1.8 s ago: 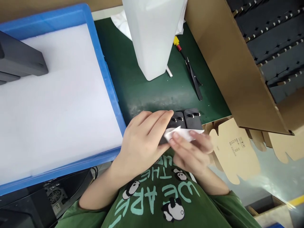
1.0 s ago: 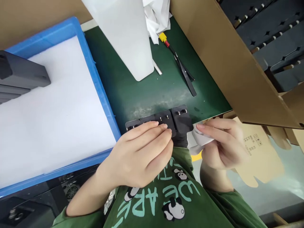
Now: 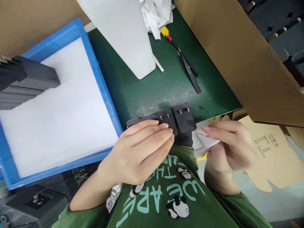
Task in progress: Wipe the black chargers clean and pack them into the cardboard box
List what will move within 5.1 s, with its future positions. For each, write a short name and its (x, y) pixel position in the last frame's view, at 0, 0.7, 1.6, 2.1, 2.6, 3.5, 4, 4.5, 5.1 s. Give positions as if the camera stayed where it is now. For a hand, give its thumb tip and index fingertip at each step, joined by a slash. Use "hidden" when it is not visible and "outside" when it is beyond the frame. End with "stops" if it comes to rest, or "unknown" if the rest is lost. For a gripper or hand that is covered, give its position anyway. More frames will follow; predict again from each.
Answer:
white cleaning wipe: (204, 141) (215, 152) (201, 139) (194, 132) (222, 140) (186, 111) (154, 109) (122, 120) (134, 116)
left hand: (167, 139)/(172, 144) (171, 140)/(174, 143) (162, 133)/(167, 138) (184, 122)/(182, 105) (183, 126)/(184, 110) (185, 148)/(197, 136) (186, 143)/(196, 136) (186, 143)/(196, 135) (184, 141)/(194, 135)
right hand: (216, 133)/(210, 127) (224, 143)/(225, 139) unknown

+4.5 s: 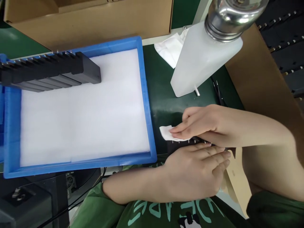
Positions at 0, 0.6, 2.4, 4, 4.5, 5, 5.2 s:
white cleaning wipe: (171, 133) (184, 132) hidden hidden hidden hidden hidden
left hand: (225, 166)/(228, 159) (225, 164)/(230, 160) (185, 156)/(188, 117) (178, 151)/(186, 122) (179, 150)/(185, 121) (180, 152)/(187, 123) (183, 153)/(187, 123)
right hand: (195, 130)/(189, 132) (200, 136)/(182, 145) unknown

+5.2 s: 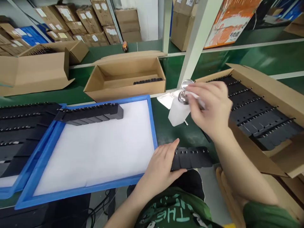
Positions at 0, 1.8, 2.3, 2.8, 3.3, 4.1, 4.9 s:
white cleaning wipe: (196, 98) (205, 173) (190, 161) (222, 195) (228, 196) (219, 198) (219, 196)
black charger: (175, 160) (170, 163) (170, 163) (168, 163) stops
black charger: (185, 158) (180, 164) (179, 164) (184, 163) (179, 170) (173, 176) (185, 169)
left hand: (183, 169)/(179, 140) (174, 167)/(177, 153) (173, 166)/(177, 153) (181, 169)/(181, 152) (179, 183)/(176, 153) (180, 198)/(169, 154) (189, 188)/(183, 153)
right hand: (194, 95)/(189, 88) (200, 173)/(193, 161) (192, 172)/(181, 160) (232, 208)/(210, 189) (233, 200)/(217, 188) (224, 196)/(207, 192) (224, 193)/(209, 188)

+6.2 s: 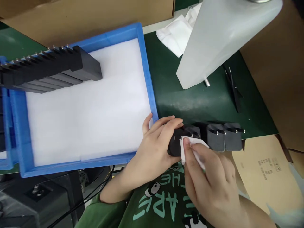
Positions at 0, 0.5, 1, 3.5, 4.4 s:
white cleaning wipe: (192, 148) (189, 143) (193, 158) hidden (282, 167)
black charger: (192, 133) (193, 132) (193, 132) (193, 139) (195, 138)
left hand: (182, 145)/(184, 123) (179, 146)/(184, 126) (181, 147)/(183, 127) (187, 146)/(192, 128) (187, 143)/(196, 125)
right hand: (189, 157)/(185, 141) (190, 155)/(180, 134) (193, 170)/(181, 156) unknown

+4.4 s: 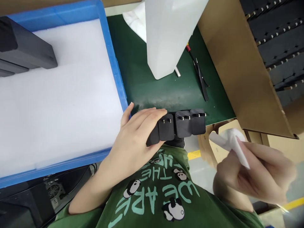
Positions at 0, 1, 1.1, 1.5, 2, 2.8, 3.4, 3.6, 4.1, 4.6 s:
white cleaning wipe: (231, 142) (193, 132) (193, 131) (195, 130) (216, 133) (210, 118) (206, 107) (213, 110) (202, 106) (178, 109)
black charger: (152, 134) (171, 131) (170, 131) (171, 131) (170, 130) hidden hidden (152, 127) stops
black charger: (166, 127) (184, 120) (183, 120) (183, 121) (184, 124) hidden hidden (168, 122) stops
left hand: (160, 133)/(166, 114) (177, 129)/(180, 112) (177, 129)/(180, 112) (177, 129)/(178, 113) (178, 128)/(179, 113) (197, 135)/(188, 102) (203, 128)/(196, 108) (204, 149)/(208, 140) (202, 141)/(207, 135) (201, 138)/(207, 135)
right hand: (187, 150)/(187, 135) (184, 146)/(181, 152) (187, 146)/(183, 151) (190, 149)/(181, 152) (209, 136)/(213, 127) unknown

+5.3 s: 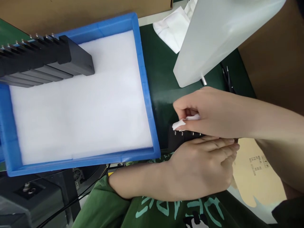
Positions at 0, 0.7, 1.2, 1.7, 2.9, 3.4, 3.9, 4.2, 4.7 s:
white cleaning wipe: (184, 122) (250, 120) (227, 112) (227, 112) (247, 116) (185, 151) (184, 150) (184, 151) (186, 146)
black charger: (195, 136) (195, 136) (194, 138) (192, 143) (191, 142) (191, 131) (194, 132) (192, 131) (191, 129)
black charger: (211, 133) (211, 133) (211, 133) (209, 142) (206, 137) stops
black charger: (231, 134) (231, 134) (231, 139) (227, 143) (224, 139) stops
left hand: (233, 156)/(236, 152) (232, 163)/(242, 154) (183, 153)/(193, 113) (193, 151)/(196, 131) (189, 152)/(189, 122) (189, 144)/(194, 129) (184, 137)/(193, 128) (183, 139)/(193, 128) (188, 141)/(192, 128)
right hand: (175, 124)/(195, 124) (230, 121)/(251, 121) (224, 162)/(244, 127) (203, 149)/(213, 129) (253, 133)/(250, 127) (203, 163)/(192, 146) (203, 163)/(188, 148) (204, 166)/(189, 152) (204, 161)/(194, 146)

